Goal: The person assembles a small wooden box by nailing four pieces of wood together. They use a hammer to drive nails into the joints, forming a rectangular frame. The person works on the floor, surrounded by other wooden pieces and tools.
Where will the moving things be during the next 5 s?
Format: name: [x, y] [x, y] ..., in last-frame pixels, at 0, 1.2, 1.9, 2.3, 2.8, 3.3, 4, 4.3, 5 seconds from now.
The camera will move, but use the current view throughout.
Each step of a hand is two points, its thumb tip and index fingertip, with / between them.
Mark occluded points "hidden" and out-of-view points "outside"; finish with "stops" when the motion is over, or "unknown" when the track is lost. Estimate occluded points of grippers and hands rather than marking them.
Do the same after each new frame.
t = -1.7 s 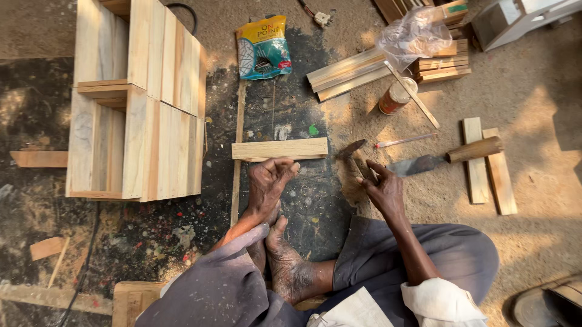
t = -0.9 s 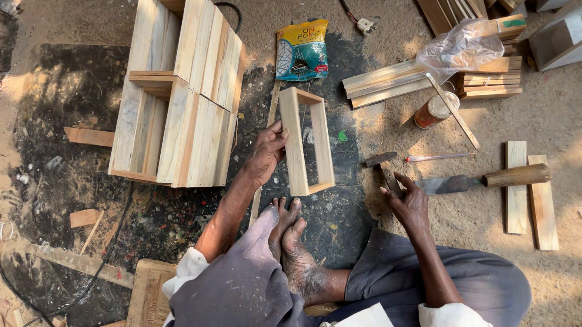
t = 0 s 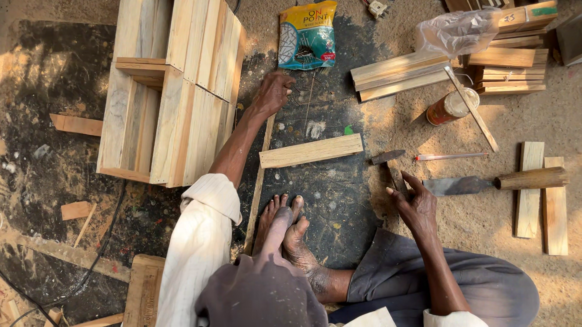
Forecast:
hammer with wooden handle: [397, 176] [393, 179] [391, 179] [388, 175] [390, 172] [395, 172] [394, 172] [390, 174] [374, 172]
left hand: [285, 88]/[297, 79] [306, 79]/[308, 81] [308, 86]/[309, 84] [309, 93]/[308, 93] [336, 139]/[341, 131] [352, 193]/[355, 198] [327, 189]/[342, 179] [322, 188]/[335, 180] [343, 151]/[346, 126]
right hand: [389, 190]/[405, 172] [385, 196]/[401, 177] [383, 195]/[400, 176] [380, 190]/[397, 172] [383, 187]/[399, 168] [386, 187]/[402, 169] [385, 186]/[403, 168] [380, 186]/[398, 168] [368, 187]/[381, 166]

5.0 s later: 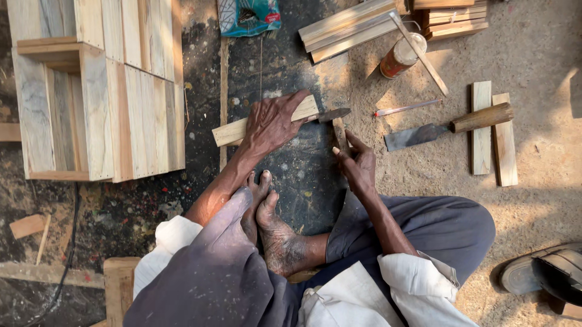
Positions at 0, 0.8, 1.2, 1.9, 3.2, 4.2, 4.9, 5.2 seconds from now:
small rectangular wooden frame: [266, 122] [271, 117] [266, 116] [254, 115] [274, 111] [269, 117] [293, 131] [294, 130]
hammer with wooden handle: [341, 136] [343, 135] [341, 132] [345, 136] [341, 114] [355, 141] [371, 143] [371, 143]
left hand: [307, 119]/[306, 92] [307, 115]/[312, 88] [304, 113]/[307, 85] [275, 116]/[269, 93] [286, 108]/[282, 95] [260, 129]/[229, 100] [266, 150]/[260, 132] [269, 148]/[259, 128]
right hand: [337, 151]/[348, 129] [336, 149]/[348, 128] [339, 144]/[349, 125] [336, 149]/[353, 128] [349, 129]/[347, 106] [337, 139]/[353, 110] [339, 127]/[342, 111] [340, 125]/[344, 110]

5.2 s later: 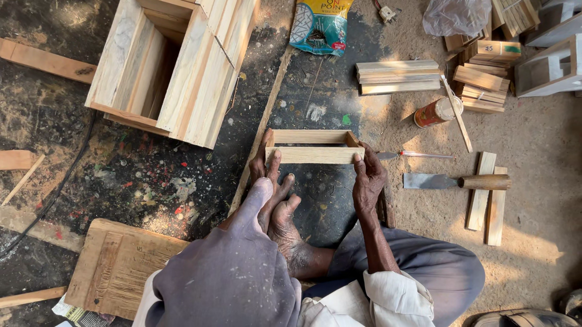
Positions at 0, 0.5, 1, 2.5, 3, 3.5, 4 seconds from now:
small rectangular wooden frame: [314, 147] [312, 146] [311, 134] [309, 133] [298, 134] [298, 141] [303, 127]
hammer with wooden handle: [384, 177] [384, 177] [384, 177] [379, 136] [383, 167] [379, 168] [366, 170]
left hand: [286, 157]/[279, 136] [287, 152]/[278, 126] [281, 150]/[269, 119] [315, 137]/[314, 109] [292, 159]/[298, 150] [289, 146]/[293, 135] [293, 115]/[297, 115]
right hand: [357, 155]/[361, 143] [354, 152]/[357, 141] [342, 168]/[351, 148] [371, 151]/[380, 126] [371, 176]/[389, 153] [366, 174]/[387, 154] [356, 179]/[370, 156]

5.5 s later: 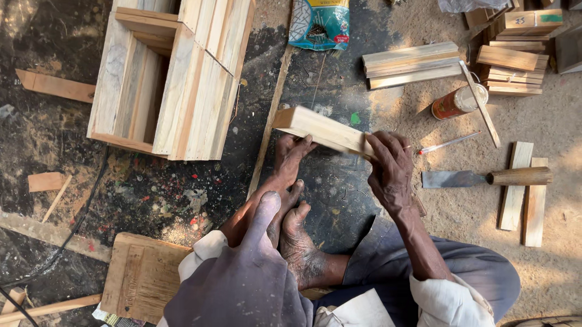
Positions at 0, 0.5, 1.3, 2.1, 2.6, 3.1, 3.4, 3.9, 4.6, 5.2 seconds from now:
hammer with wooden handle: [404, 182] [404, 182] [404, 182] [404, 182] [404, 182] [404, 182] [404, 182] [404, 182] [404, 182] [388, 170]
small thin metal nail: hidden hidden hidden hidden hidden hidden [302, 77] [298, 82] [362, 133] [377, 132]
left hand: [309, 137]/[312, 130] [274, 105]/[277, 106] [304, 47]/[316, 30] [311, 41]/[311, 38] [316, 46]/[315, 38] [291, 64]/[298, 55] [297, 74]/[297, 74] [296, 79]/[295, 79] [361, 129]/[362, 130] [371, 130]/[381, 122]
right hand: [371, 156]/[366, 135] [376, 144]/[370, 118] [403, 186]/[406, 169] [403, 183]/[405, 166] [400, 181]/[402, 164] [400, 182]/[401, 164] [398, 180]/[402, 163] [396, 179]/[401, 163] [388, 179]/[395, 161] [382, 181]/[397, 162]

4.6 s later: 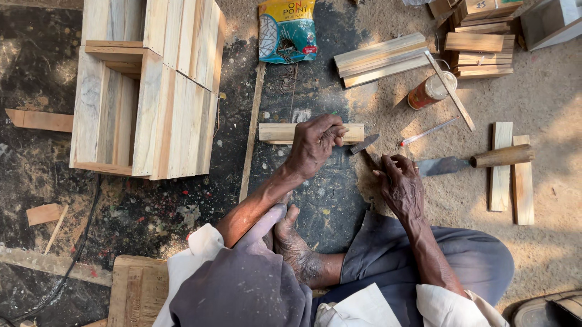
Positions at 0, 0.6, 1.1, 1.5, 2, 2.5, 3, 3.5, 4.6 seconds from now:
hammer with wooden handle: [372, 163] [372, 165] [388, 167] [412, 160] [396, 157] [393, 157] [393, 154] [387, 152] [399, 159]
small thin metal nail: [345, 131] [359, 128] [363, 129] [366, 127] [366, 126] [368, 126] [369, 127] [367, 128] hidden
left hand: [343, 128]/[344, 129] [354, 127]/[362, 119] [359, 131]/[366, 119] [355, 130]/[366, 116] [356, 130]/[366, 115] [354, 130]/[365, 115] [356, 130]/[366, 116] [357, 131]/[365, 118] [346, 136]/[355, 117]
right hand: [380, 173]/[384, 155] [374, 175]/[387, 155] [386, 186]/[399, 163] [395, 181]/[434, 153] [396, 183]/[420, 155] [400, 183]/[417, 157] [408, 184]/[414, 159] [403, 186]/[410, 160] [397, 178]/[406, 161]

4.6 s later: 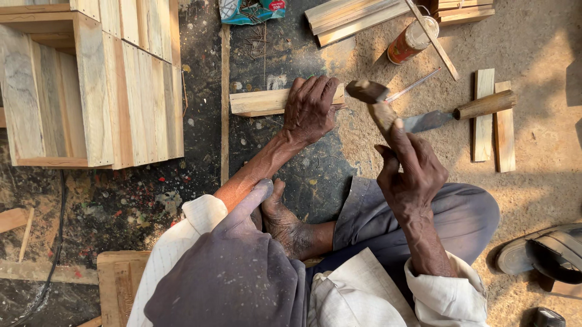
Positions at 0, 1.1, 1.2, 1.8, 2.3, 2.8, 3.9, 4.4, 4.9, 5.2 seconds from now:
small rectangular wooden frame: [286, 101] [287, 101] [286, 101] [287, 101] [285, 100] [285, 101] [251, 98] [236, 102] [254, 118] [254, 118]
hammer with wooden handle: [384, 118] [374, 116] [368, 115] [363, 111] [360, 110] [361, 110] [349, 115] [350, 114] [362, 120] [367, 124]
left hand: [327, 102]/[333, 80] [324, 101]/[332, 82] [334, 100]/[332, 85] [328, 100]/[334, 80] [335, 99]/[333, 80] [329, 103]/[330, 71] [218, 99]/[224, 95] [230, 72]/[234, 78] [240, 74]/[244, 66] [235, 61]/[238, 46]
right hand: [382, 140]/[389, 121] [381, 140]/[380, 122] [380, 141]/[380, 123] [379, 141]/[376, 120] [377, 137]/[374, 118] [373, 138]/[370, 118] [336, 135]/[354, 105] [340, 135]/[357, 107] [350, 139]/[370, 112] [354, 143]/[375, 114]

